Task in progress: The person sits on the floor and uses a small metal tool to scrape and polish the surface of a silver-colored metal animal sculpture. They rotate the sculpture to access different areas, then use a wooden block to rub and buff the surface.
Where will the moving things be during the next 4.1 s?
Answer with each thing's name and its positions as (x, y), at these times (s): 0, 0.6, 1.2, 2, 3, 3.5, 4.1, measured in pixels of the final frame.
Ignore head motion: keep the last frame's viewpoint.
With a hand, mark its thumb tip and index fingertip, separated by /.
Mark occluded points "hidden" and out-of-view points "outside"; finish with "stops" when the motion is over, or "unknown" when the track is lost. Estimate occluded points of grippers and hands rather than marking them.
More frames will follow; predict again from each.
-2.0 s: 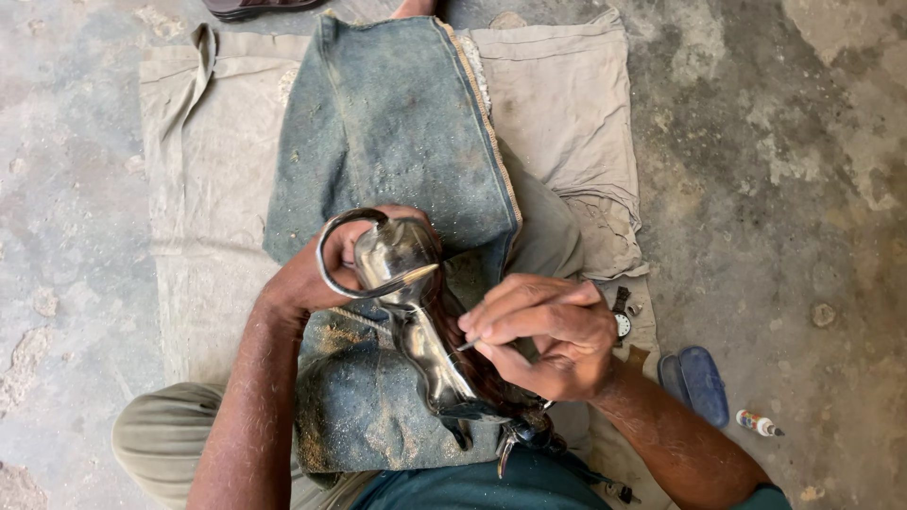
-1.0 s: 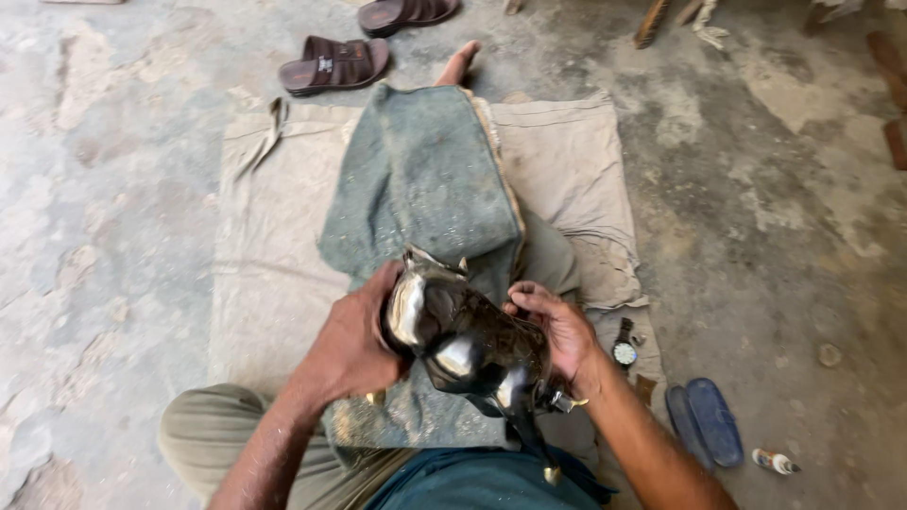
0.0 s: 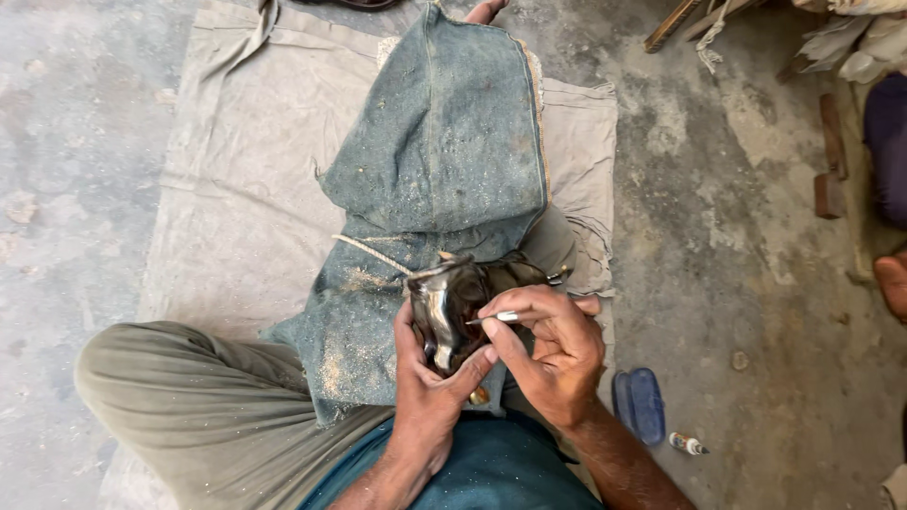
small metal scraping tool: (502, 317) (500, 290) (495, 283) (495, 304) (504, 338) (502, 351) (510, 348)
left hand: (492, 357)/(428, 294) (495, 336)/(451, 287) (496, 340)/(450, 287) (492, 343)/(447, 291) (482, 344)/(443, 287) (486, 344)/(447, 288) (489, 344)/(444, 281)
right hand: (486, 325)/(503, 306) (475, 298)/(481, 285) (469, 288)/(470, 276) (474, 311)/(475, 302) (480, 337)/(482, 325) (481, 354)/(480, 342) (486, 355)/(490, 340)

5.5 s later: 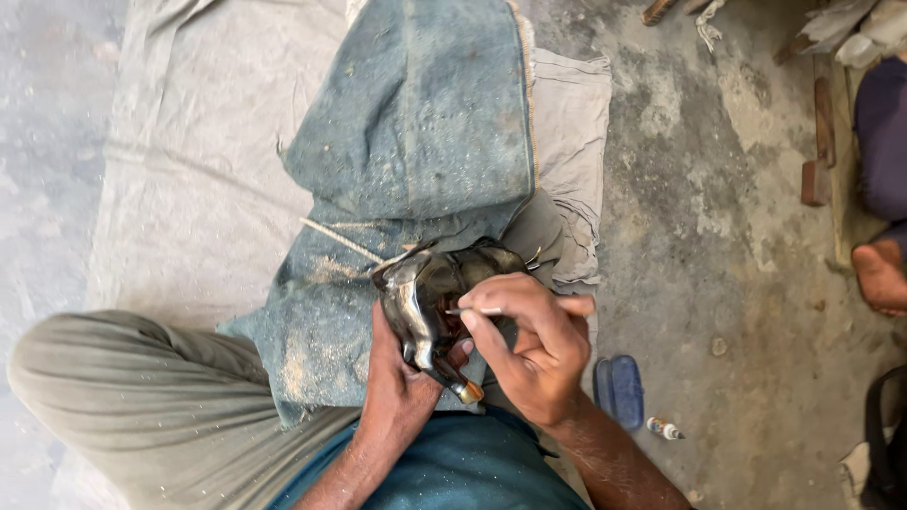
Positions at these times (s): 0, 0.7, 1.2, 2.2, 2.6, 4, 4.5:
right hand: (468, 318)/(485, 302) (462, 293)/(469, 274) (464, 308)/(471, 290) (461, 300)/(465, 283) (458, 301)/(463, 286) (465, 305)/(474, 289) (465, 310)/(474, 301)

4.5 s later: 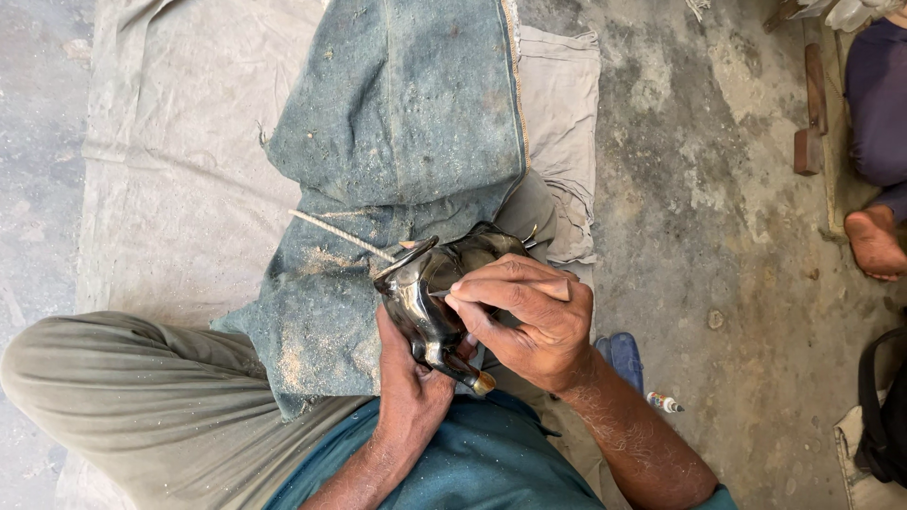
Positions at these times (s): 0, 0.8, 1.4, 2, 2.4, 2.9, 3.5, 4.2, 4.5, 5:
shiny metal bull sculpture: (444, 280) (455, 282) (456, 285) (451, 285) (444, 280) (412, 255) (453, 276) (463, 274) stops
small metal scraping tool: (478, 292) (486, 332) (488, 346) (578, 254) (574, 224) (508, 384) (518, 271) (522, 251) (524, 254) (522, 288)
left hand: (469, 338)/(423, 293) (465, 341)/(421, 297) (464, 342)/(420, 293) (461, 337)/(414, 296) (463, 393)/(407, 285) (334, 263)/(352, 185) (392, 242)/(428, 193) (412, 234)/(428, 191) (415, 231)/(431, 192) (410, 238)/(431, 194)
right hand: (455, 298)/(463, 288) (466, 338)/(471, 327) (471, 349)/(476, 340) (567, 250)/(576, 240) (558, 216)/(562, 207) (517, 392)/(521, 376) (499, 281)/(508, 258) (487, 260)/(489, 245) (489, 265)/(492, 253) (498, 294)/(501, 287)

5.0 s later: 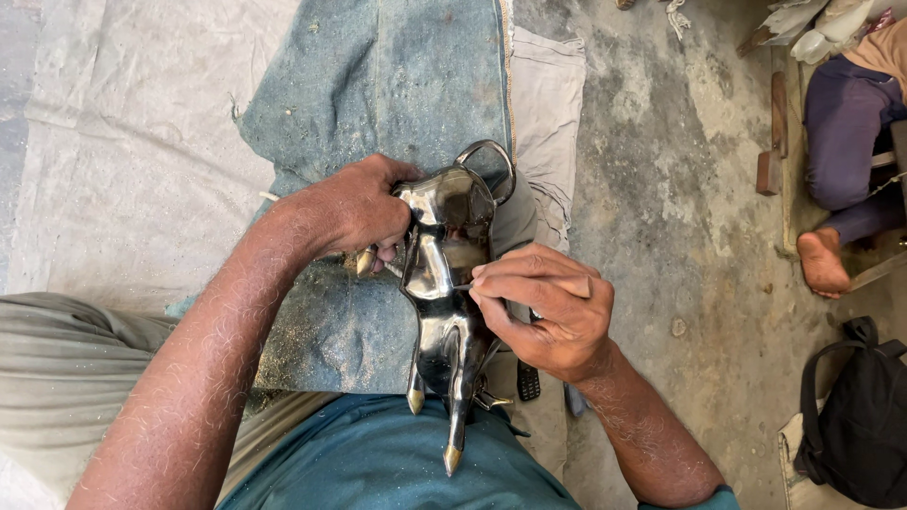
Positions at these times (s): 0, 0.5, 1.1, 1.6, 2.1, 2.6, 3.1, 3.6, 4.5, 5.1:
small metal scraping tool: (503, 286) (512, 304) (511, 245) (510, 271) (513, 303) (526, 336) (520, 325) (525, 346) (525, 366) (521, 379)
left hand: (389, 229)/(413, 185) (391, 222)/(412, 183) (389, 226)/(407, 182) (391, 223)/(409, 187) (391, 232)/(408, 185) (386, 229)/(402, 196) (389, 225)/(399, 189) (386, 224)/(396, 186) (375, 244)/(387, 189) (377, 240)/(394, 196)
right hand: (477, 292)/(482, 284) (484, 302)/(491, 298) (470, 253)/(477, 240) (479, 279)/(490, 268) (488, 310)/(497, 302) (491, 340)/(503, 329) (484, 330)/(488, 317) (499, 347)/(512, 333) (499, 366)/(513, 358) (498, 381)/(514, 375)

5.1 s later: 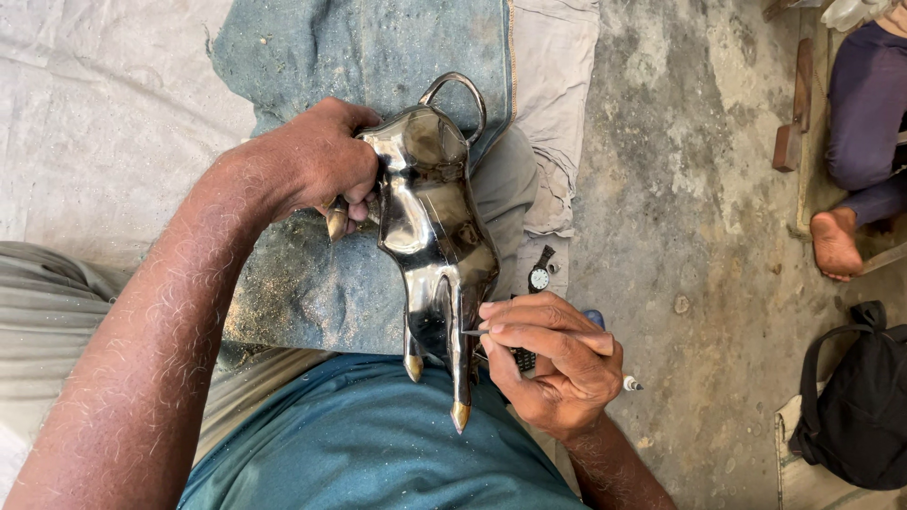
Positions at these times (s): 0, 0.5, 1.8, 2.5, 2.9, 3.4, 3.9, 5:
shiny metal bull sculpture: (431, 224) (426, 226) (426, 227) (424, 228) (404, 230) (357, 210) (320, 194) (325, 196)
small metal scraping tool: (510, 336) (519, 283) (517, 311) (515, 319) (518, 313) (485, 284) (465, 262) (480, 262)
left hand: (361, 187)/(382, 144) (359, 179)/(373, 136) (360, 190)/(373, 143) (355, 200)/(369, 143) (335, 211)/(362, 157) (306, 200)/(336, 146) (269, 189)/(296, 130) (267, 193)/(287, 132)
right hand: (486, 339)/(502, 331) (491, 285)/(504, 273) (491, 309)/(505, 299) (487, 316)/(504, 308) (515, 313)/(527, 309) (483, 288)/(486, 277) (450, 267)/(469, 258) (446, 263)/(467, 253)

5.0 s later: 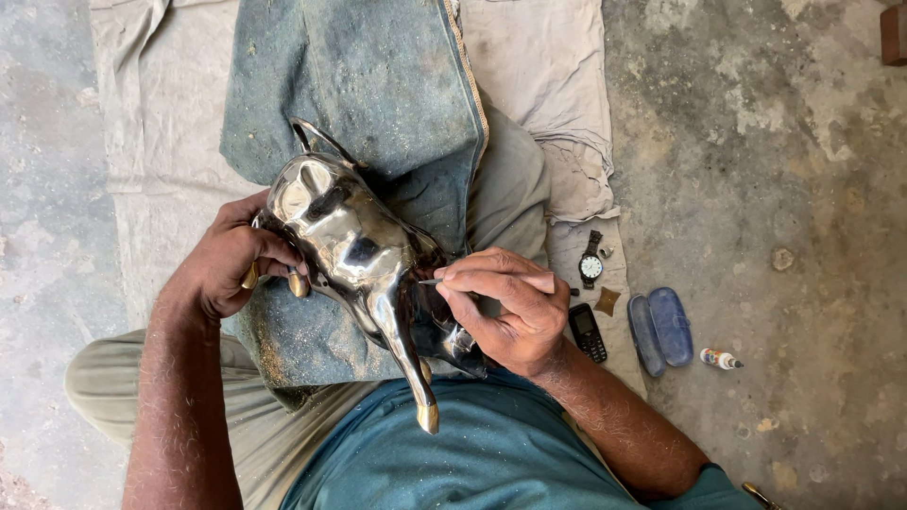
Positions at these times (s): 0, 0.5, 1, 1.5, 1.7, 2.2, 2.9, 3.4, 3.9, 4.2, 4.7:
small metal scraping tool: (471, 282) (473, 297) (477, 306) (480, 309) (481, 311) (482, 314) (485, 310) (488, 310) (465, 278) stops
right hand: (442, 288)/(453, 278) (449, 303)/(457, 296) (455, 313)/(460, 307) (456, 320)/(461, 312) (459, 319)/(461, 314) (463, 324)/(464, 318) (463, 322)/(463, 317) (465, 321)/(468, 321) (447, 283)/(457, 270) (443, 283)/(453, 273) (446, 292)/(455, 280)

